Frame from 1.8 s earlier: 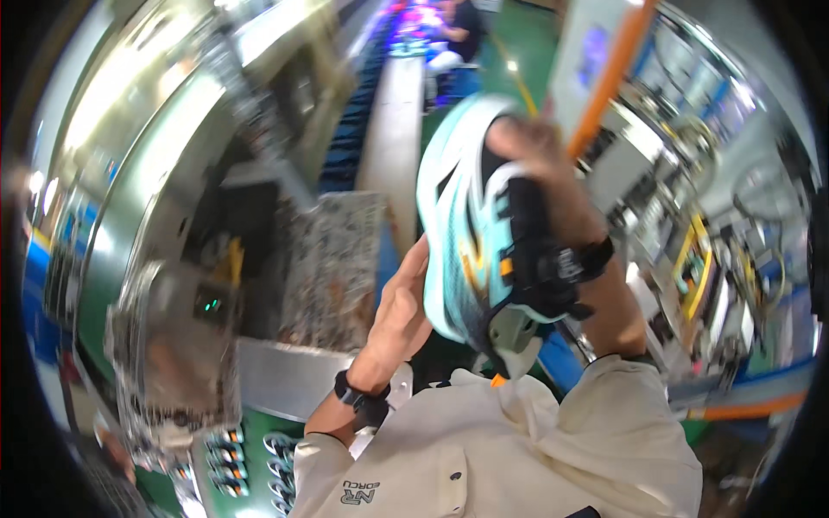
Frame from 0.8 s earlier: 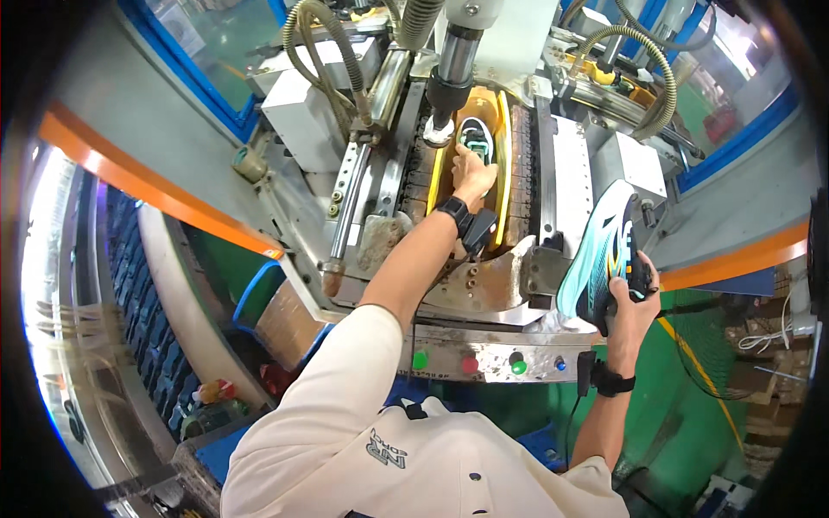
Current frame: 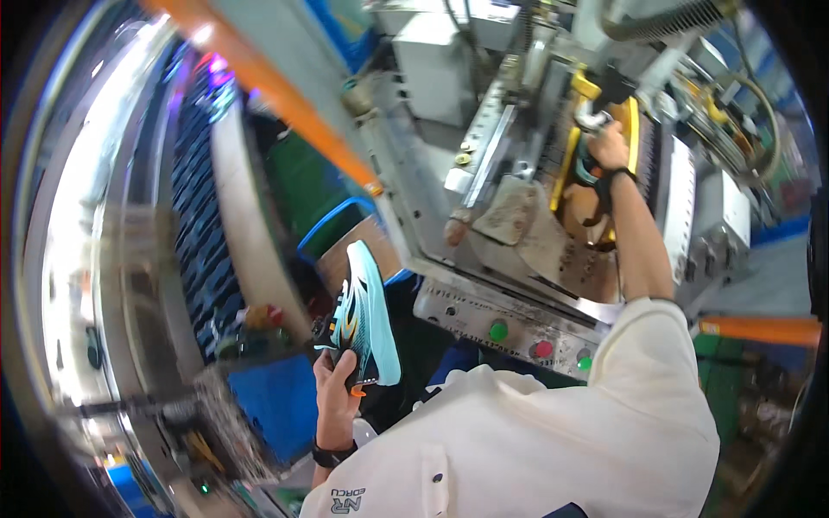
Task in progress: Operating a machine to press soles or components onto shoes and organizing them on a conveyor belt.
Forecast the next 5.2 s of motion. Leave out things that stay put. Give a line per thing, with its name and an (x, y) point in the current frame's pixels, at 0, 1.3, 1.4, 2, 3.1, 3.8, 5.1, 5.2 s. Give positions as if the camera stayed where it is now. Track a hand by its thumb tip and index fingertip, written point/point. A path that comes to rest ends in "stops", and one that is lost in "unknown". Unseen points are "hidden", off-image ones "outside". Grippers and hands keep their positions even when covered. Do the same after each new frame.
teal and black sneaker: (359, 321) (366, 460) (366, 457) (381, 452) (327, 479) (298, 500) stops
teal and black sneaker: (93, 347) (93, 347) (93, 347) (93, 347) (93, 347) (133, 447) (506, 339) (576, 310)
left hand: (354, 354)/(352, 335) (375, 460)/(374, 464) (378, 454)/(376, 462) (385, 453)/(384, 461) (333, 474)/(329, 473) (327, 469)/(333, 463) (503, 378)/(511, 341) (584, 345)/(566, 306)
right hand: (597, 135)/(609, 129) (459, 318)/(463, 314) (473, 315)/(478, 312) (500, 274)/(507, 271) (137, 462)/(132, 465) (144, 467)/(135, 469) (599, 415)/(573, 352) (594, 376)/(615, 323)

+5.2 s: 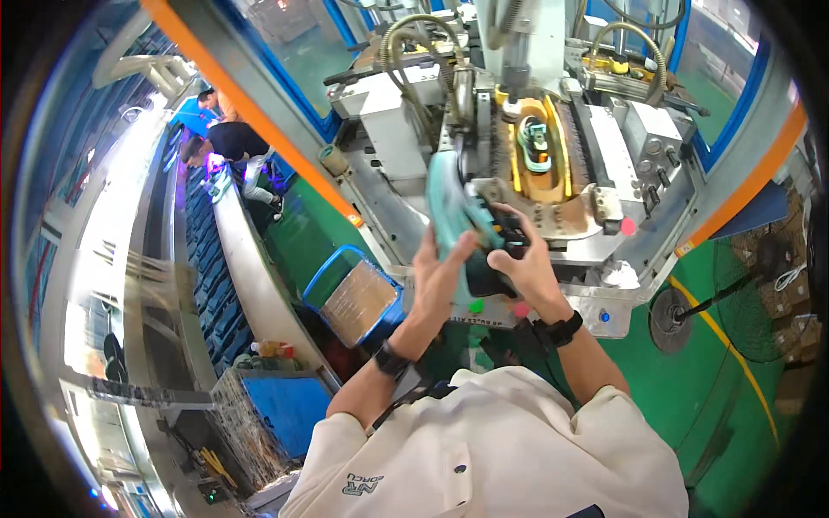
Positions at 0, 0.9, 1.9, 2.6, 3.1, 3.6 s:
teal and black sneaker: (473, 227) (606, 124) (516, 140) hidden hidden hidden
teal and black sneaker: (535, 144) (522, 142) (378, 390) (382, 517) outside outside
teal and black sneaker: (114, 359) (114, 359) (114, 359) (114, 359) (158, 494) hidden
left hand: (469, 234)/(454, 221) (525, 148)/(526, 152) (393, 401)/(394, 394) (391, 505)/(391, 506) (385, 516)/outside outside
right hand: (489, 254)/(496, 210) (620, 122)/(628, 120) (465, 286)/(463, 282) (245, 333)/(241, 325) (150, 485)/(139, 472) (154, 505)/(142, 515)

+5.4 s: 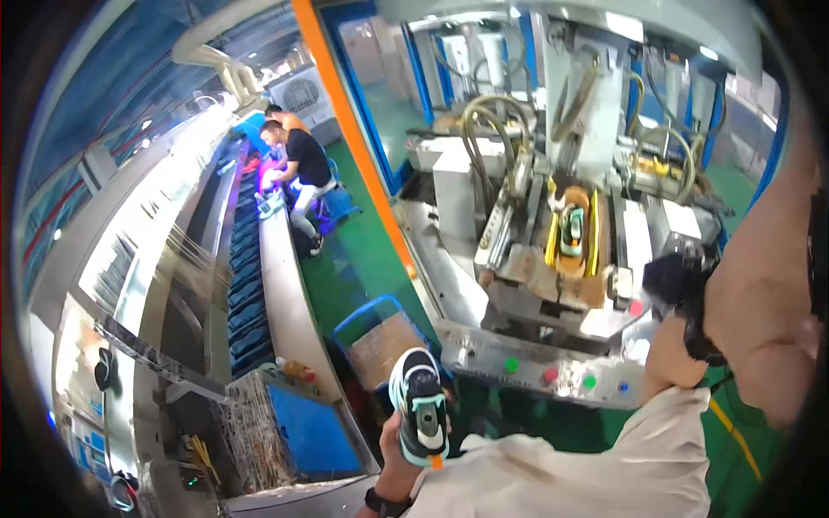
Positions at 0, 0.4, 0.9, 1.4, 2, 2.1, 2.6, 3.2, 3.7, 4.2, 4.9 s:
teal and black sneaker: (421, 407) (435, 373) (625, 339) (674, 340) (578, 235) (570, 236) stops
teal and black sneaker: (573, 231) (573, 231) (573, 231) (566, 233) (509, 290) (467, 309) (404, 387) outside outside outside hidden
teal and black sneaker: (123, 492) (123, 492) (123, 492) (123, 492) (123, 492) (123, 492) (123, 492) (123, 492) (123, 492) (130, 489) (224, 465)
left hand: (392, 413)/(429, 391) (413, 385)/(425, 362) (581, 303)/(572, 290) (577, 247)/(552, 231) (489, 314)/(488, 309) (448, 338)/(445, 332) (405, 410)/(402, 403) outside outside outside (259, 472)/(297, 449)

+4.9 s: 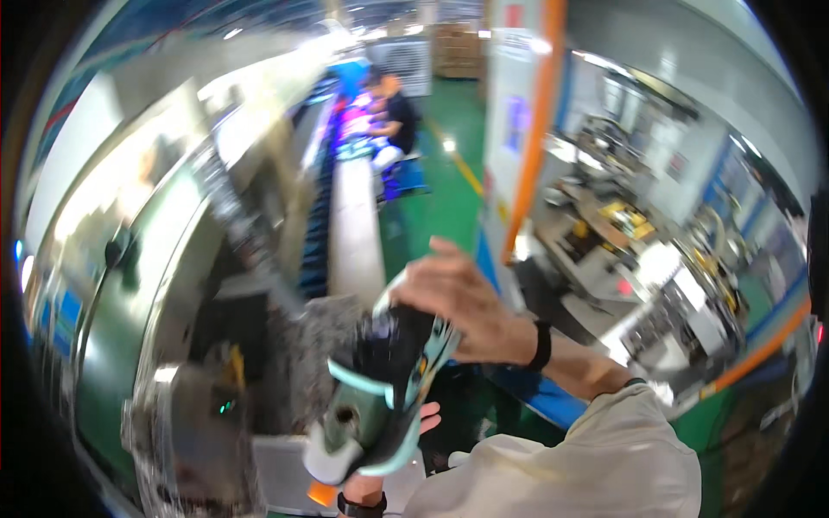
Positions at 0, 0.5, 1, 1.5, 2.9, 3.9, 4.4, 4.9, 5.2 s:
teal and black sneaker: (385, 388) (661, 330) (723, 358) (733, 320) (684, 280) hidden hidden hidden hidden
teal and black sneaker: hidden (731, 300) (688, 293) (684, 289) (573, 503) outside stops
teal and black sneaker: (120, 249) (120, 249) (120, 249) (120, 249) (120, 249) (66, 358) (95, 345) (480, 412) (621, 375)
left hand: (353, 411)/(405, 389) (652, 342)/(638, 316) (679, 311)/(664, 303) (667, 295)/(661, 290) (579, 510)/(566, 509) outside outside outside/(592, 458) (697, 381)/(697, 368)
right hand: (418, 341)/(392, 290) (663, 356)/(664, 331) (724, 369)/(727, 365) (734, 324)/(738, 320) (612, 357)/(611, 353) unknown

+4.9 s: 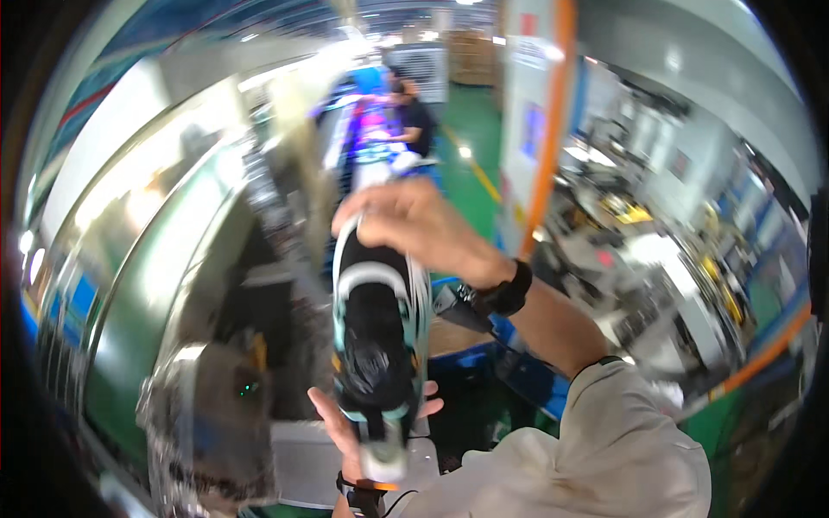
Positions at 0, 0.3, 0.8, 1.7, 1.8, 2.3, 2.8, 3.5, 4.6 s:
teal and black sneaker: hidden (723, 301) (723, 301) (706, 287) (705, 285) (625, 352) (581, 481) outside outside
teal and black sneaker: (380, 339) (608, 335) (718, 353) (707, 297) (700, 297) (686, 290) (686, 290) hidden hidden
left hand: (328, 398)/(400, 358) (592, 341)/(608, 334) (704, 331)/(690, 323) (681, 312)/(676, 314) (678, 317)/(672, 318) (588, 407)/(573, 404) (549, 498)/(548, 499) outside unknown
right hand: (365, 230)/(346, 228) (637, 311)/(627, 289) (718, 365)/(723, 358) (712, 289)/(716, 289) (704, 288)/(709, 288) (683, 297)/(683, 285) (619, 374)/(619, 368) (442, 309)/(440, 300) (413, 339)/(418, 338)

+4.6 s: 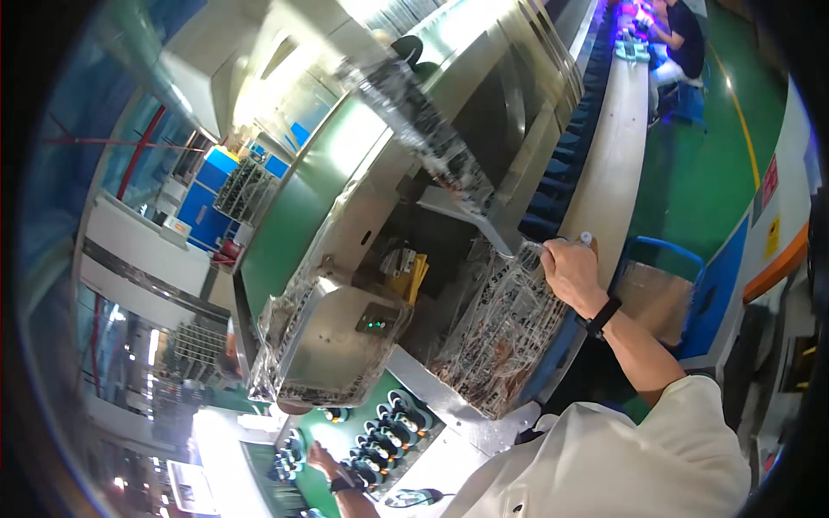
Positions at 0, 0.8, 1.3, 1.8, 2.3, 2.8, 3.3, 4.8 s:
teal and black sneaker: (408, 54) (408, 54) (334, 114) (329, 137) (289, 184) (454, 339) (478, 304) hidden
left hand: (313, 451)/(313, 448) (313, 135)/(303, 129) (370, 93)/(339, 78) (343, 119)/(319, 122) (262, 201)/(245, 192) (389, 329)/(387, 318) (474, 332)/(449, 304) unknown
right hand: (540, 253)/(548, 254) (533, 272)/(538, 260) (534, 276)/(539, 262) (535, 276)/(541, 260) (535, 268)/(540, 255) (516, 350)/(505, 279) (491, 337)/(495, 299) unknown

